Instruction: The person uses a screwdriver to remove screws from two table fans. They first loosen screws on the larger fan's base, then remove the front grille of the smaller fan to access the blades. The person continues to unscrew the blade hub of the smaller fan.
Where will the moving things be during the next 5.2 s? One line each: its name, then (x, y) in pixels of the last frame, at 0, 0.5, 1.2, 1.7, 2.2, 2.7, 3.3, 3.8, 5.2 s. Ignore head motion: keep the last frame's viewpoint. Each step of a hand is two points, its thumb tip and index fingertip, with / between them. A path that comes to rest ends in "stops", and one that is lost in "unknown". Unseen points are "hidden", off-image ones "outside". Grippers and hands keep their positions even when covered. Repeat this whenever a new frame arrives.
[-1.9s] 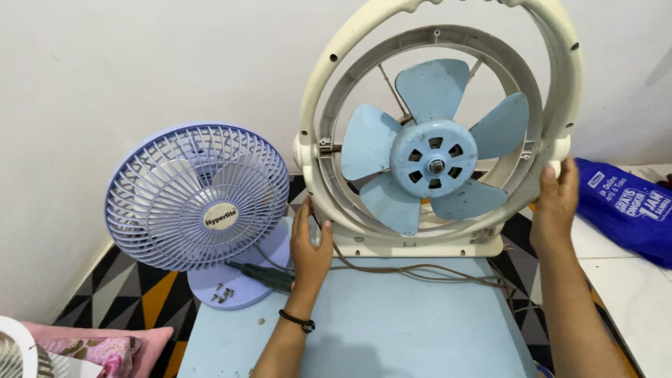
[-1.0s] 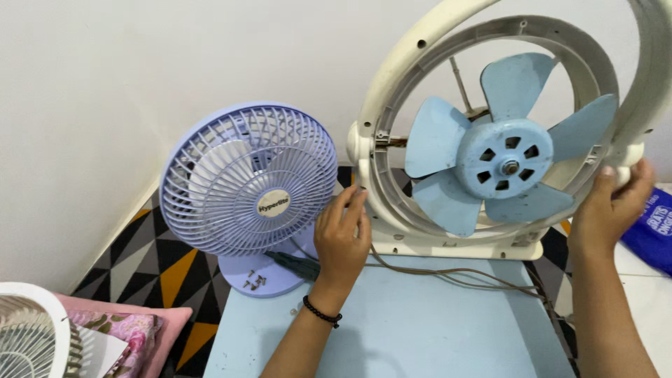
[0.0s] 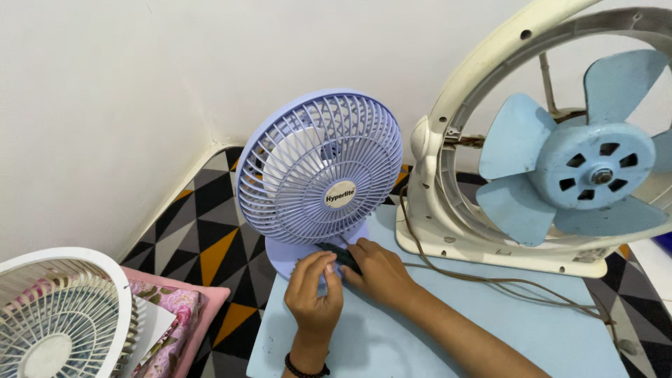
dark green screwdriver: (342, 257) (421, 280) (490, 276) (475, 276) (443, 269) (440, 249) (436, 247) (433, 246) (436, 255)
left hand: (327, 262)/(329, 256) (337, 260)/(340, 253) (374, 271)/(377, 263) (381, 271)/(385, 266) (378, 273)/(382, 268) (384, 259)/(389, 255) (423, 213)/(429, 221) (433, 207)/(431, 230) (425, 216)/(433, 229)
right hand: (344, 271)/(349, 253) (441, 300)/(439, 289) (517, 294)/(490, 275) (497, 292)/(477, 279) (467, 279)/(441, 288) (448, 248)/(436, 242) (458, 250)/(443, 230) (456, 255)/(434, 250) (458, 280)/(434, 269)

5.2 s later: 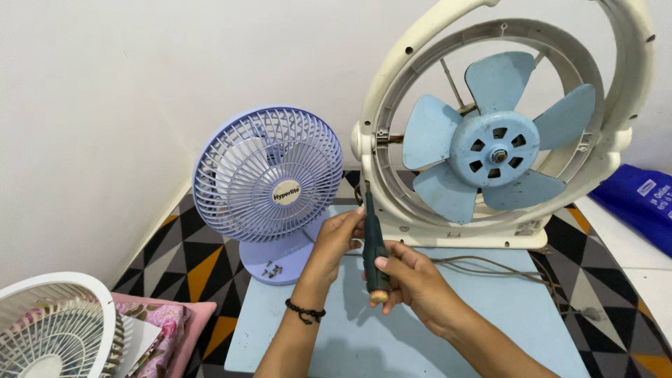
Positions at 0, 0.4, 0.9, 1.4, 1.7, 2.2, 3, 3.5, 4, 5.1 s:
dark green screwdriver: (374, 242) (377, 266) (428, 291) (413, 279) (397, 267) (383, 260) stops
left hand: (360, 209)/(372, 219) (339, 226)/(355, 228) (366, 219)/(373, 220) (368, 193)/(362, 183) (366, 196)/(361, 183) (362, 199)/(359, 185) (362, 201)/(358, 186) (363, 202)/(359, 187) (363, 203)/(360, 188) (378, 212)/(380, 220)
right hand: (379, 256)/(368, 252) (383, 295)/(371, 278) (451, 315)/(429, 307) (425, 301)/(413, 293) (398, 284)/(397, 279) (380, 273)/(377, 270) (382, 271)/(378, 264) (392, 256)/(370, 259) (393, 251)/(371, 255) (386, 239)/(377, 261)

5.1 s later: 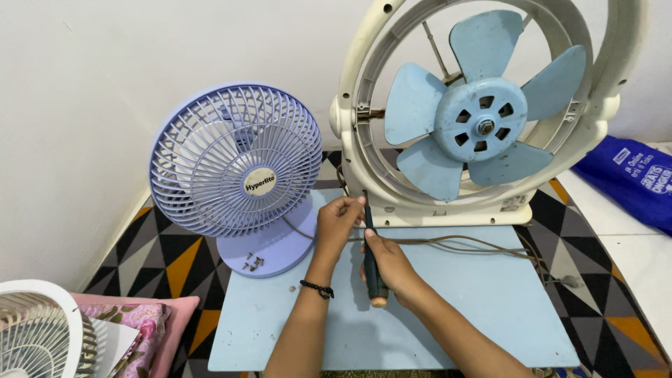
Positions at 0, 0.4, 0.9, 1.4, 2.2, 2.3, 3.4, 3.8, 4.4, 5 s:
dark green screwdriver: (372, 250) (370, 252) (367, 251) (365, 252) (380, 265) (379, 258) (371, 253) (370, 250) stops
left hand: (361, 200)/(364, 208) (372, 209)/(375, 217) (371, 209)/(375, 217) (367, 210)/(376, 215) (365, 207)/(375, 215) (365, 210)/(376, 216) (369, 209)/(370, 217) (364, 207)/(375, 211) stops
right hand: (371, 229)/(363, 253) (373, 231)/(358, 249) (371, 241)/(358, 259) (363, 244)/(356, 264) (378, 262)/(369, 278) (379, 253)/(368, 269) (360, 267)/(360, 263) (371, 257)/(358, 254) (352, 260)/(356, 256) (368, 251)/(359, 250)

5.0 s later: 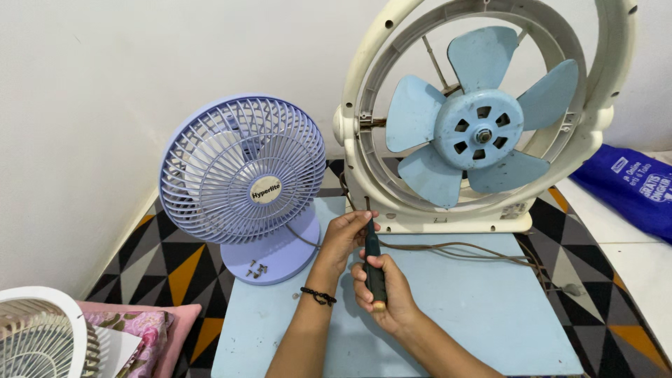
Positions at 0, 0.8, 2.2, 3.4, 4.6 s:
large cream fan with blue blades: (478, 116) (478, 116) (478, 116) (478, 116) (464, 124)
dark green screwdriver: (373, 254) (420, 284) (285, 255) (299, 252) (299, 252)
left hand: (367, 215)/(376, 216) (367, 215)/(377, 216) (231, 313)/(233, 303) (252, 305)/(238, 293) (366, 155)/(341, 139)
right hand: (372, 257)/(363, 256) (421, 308)/(414, 300) (293, 271)/(294, 251) (449, 231)/(448, 229) (569, 188)/(583, 173)

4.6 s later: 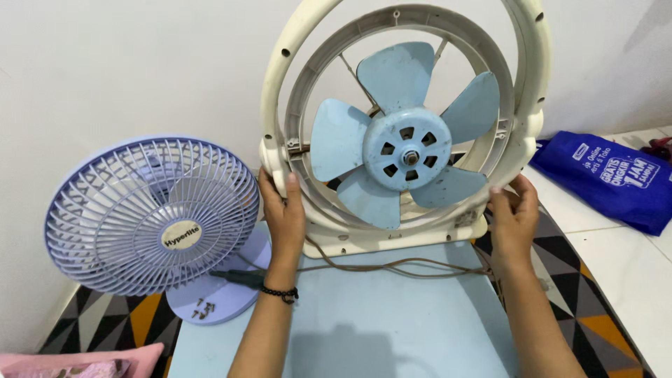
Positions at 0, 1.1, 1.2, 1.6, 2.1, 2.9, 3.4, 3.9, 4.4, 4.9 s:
large cream fan with blue blades: (404, 131) (395, 136) (397, 137) (398, 136) (385, 147) (383, 152) (342, 153) (367, 158) (402, 145) (395, 150)
left hand: (292, 176)/(271, 161) (277, 202)/(265, 168) (269, 187)/(276, 163) (279, 193)/(294, 176) (288, 215)/(292, 196) (290, 216)/(294, 197) (293, 227)/(278, 214) (383, 277)/(337, 232) (454, 263)/(417, 209) (383, 214)/(370, 187)
right hand: (496, 190)/(508, 175) (500, 167)/(512, 149) (497, 171)/(512, 151) (430, 196)/(452, 160) (420, 186)/(442, 155) (343, 235)/(347, 206) (326, 234)/(345, 179) (376, 182)/(376, 148) (466, 124)/(461, 106) (418, 145)/(449, 109)

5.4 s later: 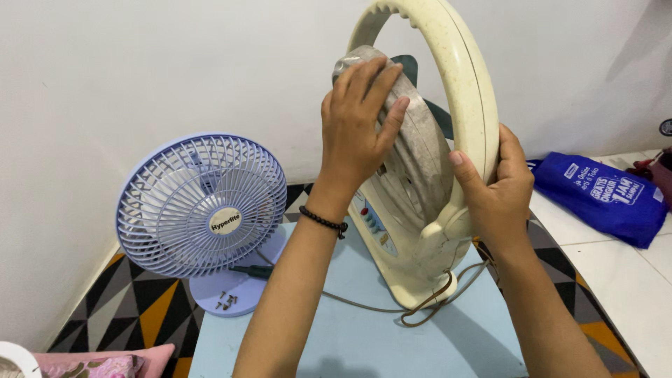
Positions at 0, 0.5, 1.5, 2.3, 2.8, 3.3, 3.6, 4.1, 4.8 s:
large cream fan with blue blades: (422, 163) (419, 162) (423, 150) (418, 145) (420, 148) (423, 146) (428, 146) (441, 143) (433, 146)
grey power cord: (378, 310) (378, 310) (378, 310) (378, 310) (422, 299) (435, 328) (427, 324) stops
left hand: (405, 101)/(397, 68) (383, 178)/(363, 153) (413, 170)/(383, 146) (430, 282)/(424, 260) (426, 302)/(429, 301) (430, 330)/(423, 324) (363, 224)/(344, 212) (328, 169)/(316, 162) (321, 197)/(306, 185)
right hand: (453, 152)/(479, 123) (459, 158)/(485, 126) (501, 147)/(524, 110) (529, 127)/(534, 98) (520, 136)/(531, 115) (532, 141)/(541, 110) (539, 140)/(546, 111) (575, 151)/(577, 121) (566, 117)/(551, 95)

